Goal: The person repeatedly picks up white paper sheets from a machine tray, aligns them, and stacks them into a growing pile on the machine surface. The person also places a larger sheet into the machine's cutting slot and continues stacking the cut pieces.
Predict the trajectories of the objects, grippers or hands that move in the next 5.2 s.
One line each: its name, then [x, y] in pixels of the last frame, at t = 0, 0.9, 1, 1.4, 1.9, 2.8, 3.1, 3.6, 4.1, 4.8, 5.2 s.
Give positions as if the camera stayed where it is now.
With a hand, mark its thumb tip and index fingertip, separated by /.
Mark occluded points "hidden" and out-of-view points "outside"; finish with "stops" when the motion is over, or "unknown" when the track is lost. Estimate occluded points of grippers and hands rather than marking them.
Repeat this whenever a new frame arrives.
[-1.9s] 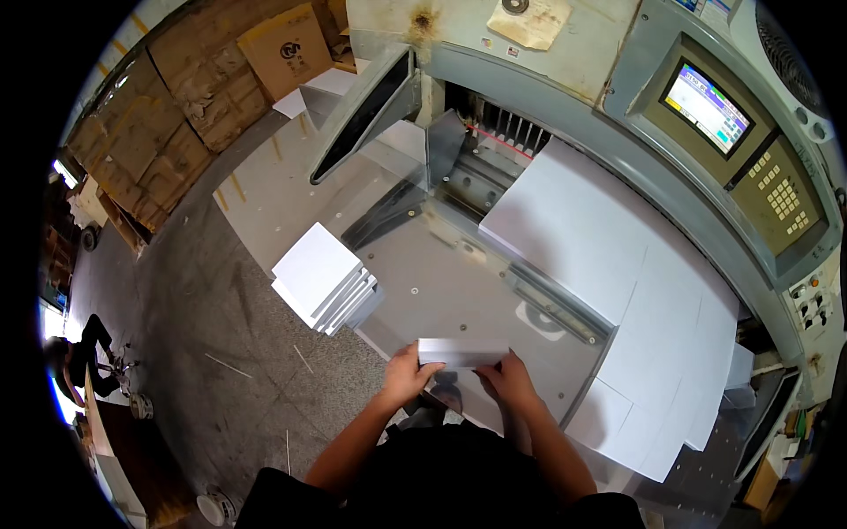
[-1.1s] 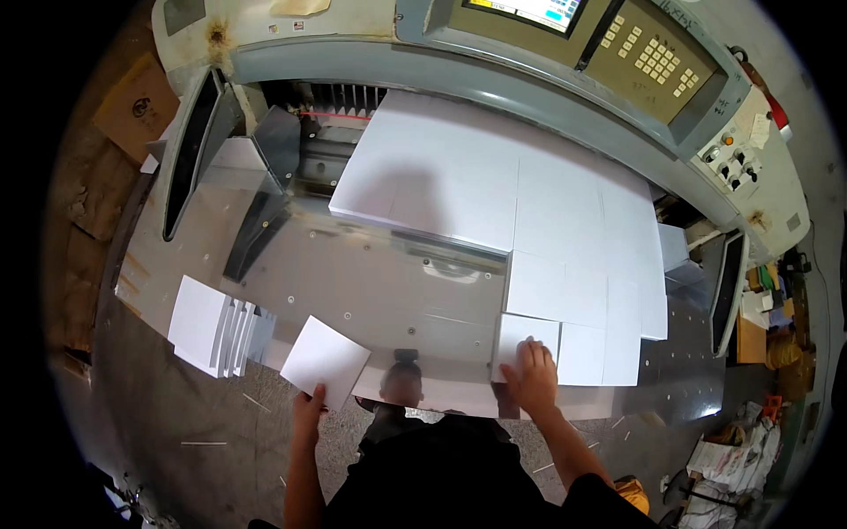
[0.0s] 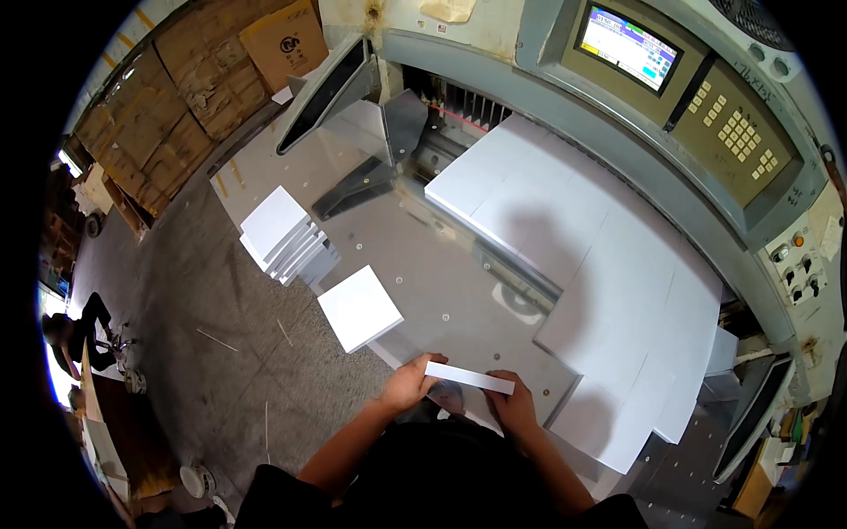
small white paper stack: [470, 378] [367, 303] [368, 303] [365, 302] [360, 296] [360, 296] [360, 296] [360, 296] hidden hidden hidden
small white paper stack: [572, 333] [572, 333] [572, 333] [572, 333] [549, 340] [466, 364] [465, 355] [372, 311] [350, 301] [350, 303] [345, 290]
left hand: [440, 376]/[441, 360] [358, 319]/[349, 328] [358, 320]/[348, 329] [356, 322]/[328, 315] [368, 315]/[350, 313] [439, 366]/[443, 350] [443, 357]/[440, 339] [365, 329]/[364, 319] [348, 317]/[346, 331] [338, 319]/[343, 333] [314, 315]/[338, 326]
right hand: [491, 388]/[495, 374] [394, 302]/[400, 304] [395, 305]/[402, 306] [467, 304]/[471, 301] [522, 346]/[541, 335] [483, 374]/[493, 359] [480, 368]/[492, 358] [408, 323]/[419, 318] [378, 301]/[391, 295] [381, 305]/[399, 303] [426, 245]/[449, 232]

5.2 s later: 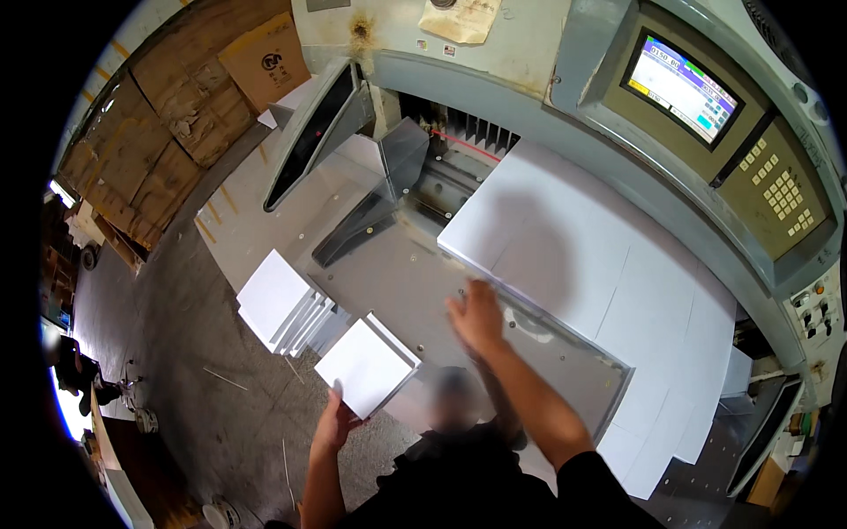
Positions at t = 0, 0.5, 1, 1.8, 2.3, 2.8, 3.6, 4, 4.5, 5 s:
small white paper stack: [524, 271] [515, 293] [495, 319] [460, 427] [476, 426] [475, 422] [363, 359] stops
small white paper stack: [472, 237] [453, 256] [443, 280] [443, 280] [443, 280] [443, 280] [443, 280] [443, 280] [454, 291] [450, 425]
left hand: [331, 386]/[356, 388] [390, 439]/[398, 444] [416, 445]/[418, 451] [427, 435]/[424, 425] [451, 430]/[443, 413] [448, 428]/[436, 415] [358, 370]/[356, 376] [306, 395]/[310, 403] [428, 457]/[427, 451] [426, 442]/[429, 439]
right hand: [444, 303]/[467, 283] [442, 319]/[466, 284] [501, 309]/[515, 287] [473, 429]/[477, 405] [484, 434]/[501, 421] [487, 424]/[500, 412] [393, 350]/[400, 341] [401, 328]/[409, 325] [466, 289]/[479, 261] [468, 425]/[484, 400]

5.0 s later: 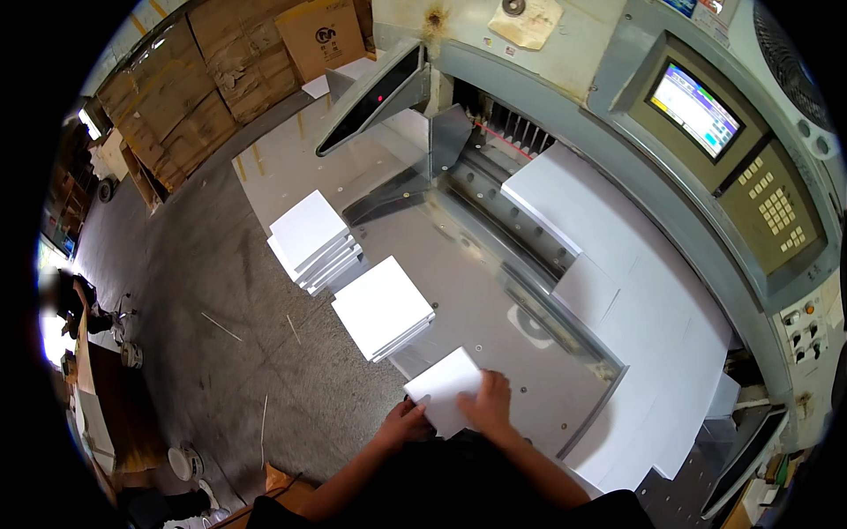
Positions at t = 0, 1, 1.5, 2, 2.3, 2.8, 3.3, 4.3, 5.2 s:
small white paper stack: [446, 390] [470, 381] [370, 303] [367, 305] [373, 304] [373, 304] [373, 304] [373, 304] hidden
small white paper stack: [593, 447] [593, 447] [593, 447] [593, 447] [593, 447] [618, 452] [521, 464] [497, 419] [377, 297]
left hand: [420, 403]/[422, 405] [440, 389]/[429, 374] [356, 313]/[354, 321] [353, 313]/[350, 322] [332, 315]/[337, 319] [437, 406]/[437, 414] [470, 456]/[468, 446] [469, 412]/[463, 397] [372, 318]/[351, 327]
right hand: [463, 394]/[483, 371] [476, 394]/[492, 380] [394, 301]/[415, 301] [392, 300]/[421, 279] [466, 383]/[476, 375] [572, 457]/[587, 447] [503, 468]/[511, 448] [506, 419]/[513, 411] [409, 294]/[418, 299]

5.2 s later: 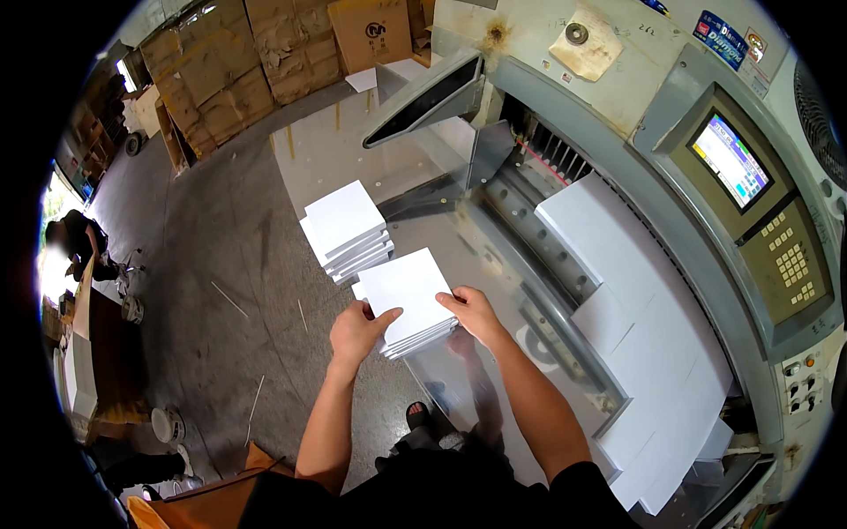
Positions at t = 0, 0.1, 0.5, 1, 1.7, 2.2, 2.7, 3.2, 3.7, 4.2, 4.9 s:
small white paper stack: [630, 487] [630, 487] [630, 487] [603, 499] [477, 437] [504, 427] [504, 410] [392, 294] stops
small white paper stack: [627, 436] [627, 436] [627, 436] [627, 436] [627, 436] [627, 436] [627, 436] [627, 436] [627, 436] [627, 436] [567, 437]
left hand: [397, 313]/[373, 319] [399, 314]/[374, 320] [371, 311]/[359, 323] [551, 482]/[549, 471] [441, 431]/[435, 432] [472, 416]/[476, 401] [471, 408]/[465, 389] [375, 297]/[368, 301] [378, 296]/[371, 306] [373, 293]/[368, 300] [435, 429]/[434, 434]
right hand: [437, 296]/[443, 302] [437, 296]/[443, 304] [507, 360]/[503, 358] [605, 503]/[609, 507] [487, 429]/[504, 418] [505, 429]/[519, 416] [500, 416]/[515, 407] [421, 296]/[438, 300] [420, 295]/[437, 295] [490, 341]/[499, 340] [538, 455]/[557, 440]

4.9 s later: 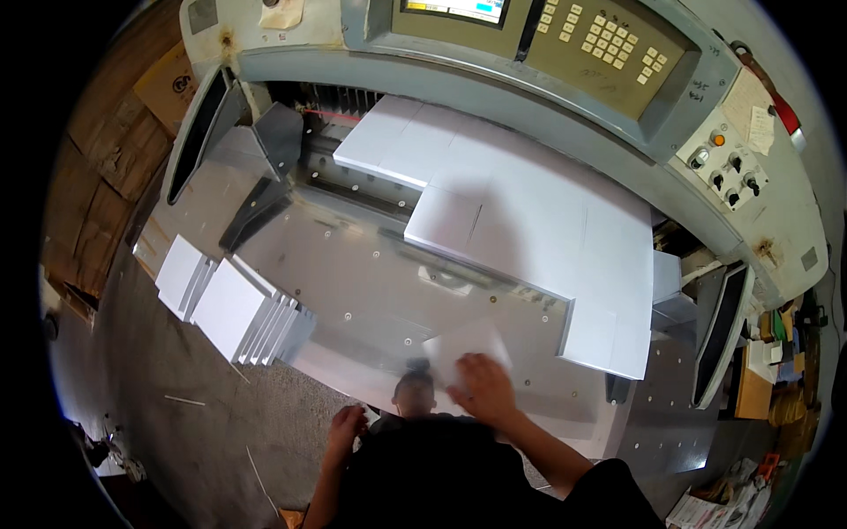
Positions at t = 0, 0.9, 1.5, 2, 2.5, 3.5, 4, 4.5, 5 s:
small white paper stack: [466, 354] [400, 377] [394, 367] [231, 301] stops
small white paper stack: [443, 218] [443, 218] [443, 218] [443, 218] [443, 218] [417, 240] [343, 390] [375, 359] [272, 326]
left hand: [355, 407]/[362, 411] [378, 379]/[379, 361] [377, 373]/[367, 362] [240, 326]/[239, 329] [224, 317]/[232, 331] [335, 390]/[354, 393] [336, 401]/[336, 394] [361, 367]/[349, 349] [270, 355]/[259, 341]
right hand: [453, 385]/[464, 361] [428, 378]/[430, 360] [414, 371]/[426, 358] [275, 296]/[288, 292] [263, 285]/[274, 284] [410, 275]/[425, 247] [367, 394]/[369, 358] [400, 362]/[407, 350] [316, 329]/[323, 307]

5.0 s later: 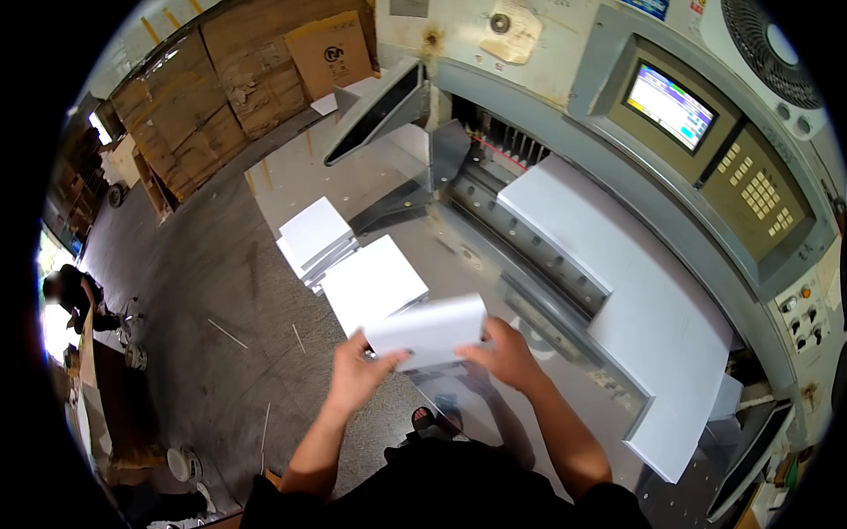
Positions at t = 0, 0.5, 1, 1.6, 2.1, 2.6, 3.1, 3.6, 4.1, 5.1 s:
small white paper stack: [426, 331] [363, 281] [360, 279] [360, 279] [360, 279] [360, 279] [360, 279] hidden hidden hidden
small white paper stack: [618, 329] [618, 329] [618, 329] [505, 377] [481, 405] [489, 392] [405, 288] [372, 273] stops
small white paper stack: hidden hidden [655, 362] [655, 362] [655, 362] [655, 362] [655, 362] [655, 362] [655, 362] [522, 258]
left hand: [405, 353]/[395, 335] [348, 289]/[344, 305] [323, 303]/[331, 313] [428, 423]/[430, 425] [447, 408]/[450, 391] [460, 395]/[453, 380] [374, 309]/[360, 318] [353, 284]/[342, 299] [283, 307]/[292, 325] [392, 405]/[394, 414]
right hand: [458, 348]/[470, 330] [394, 278]/[407, 279] [530, 301]/[543, 297] [489, 413]/[502, 389] [500, 407]/[506, 387] [499, 402]/[511, 392] [434, 298]/[441, 291] [398, 266]/[409, 272] [440, 256]/[443, 264] [512, 296]/[526, 267]

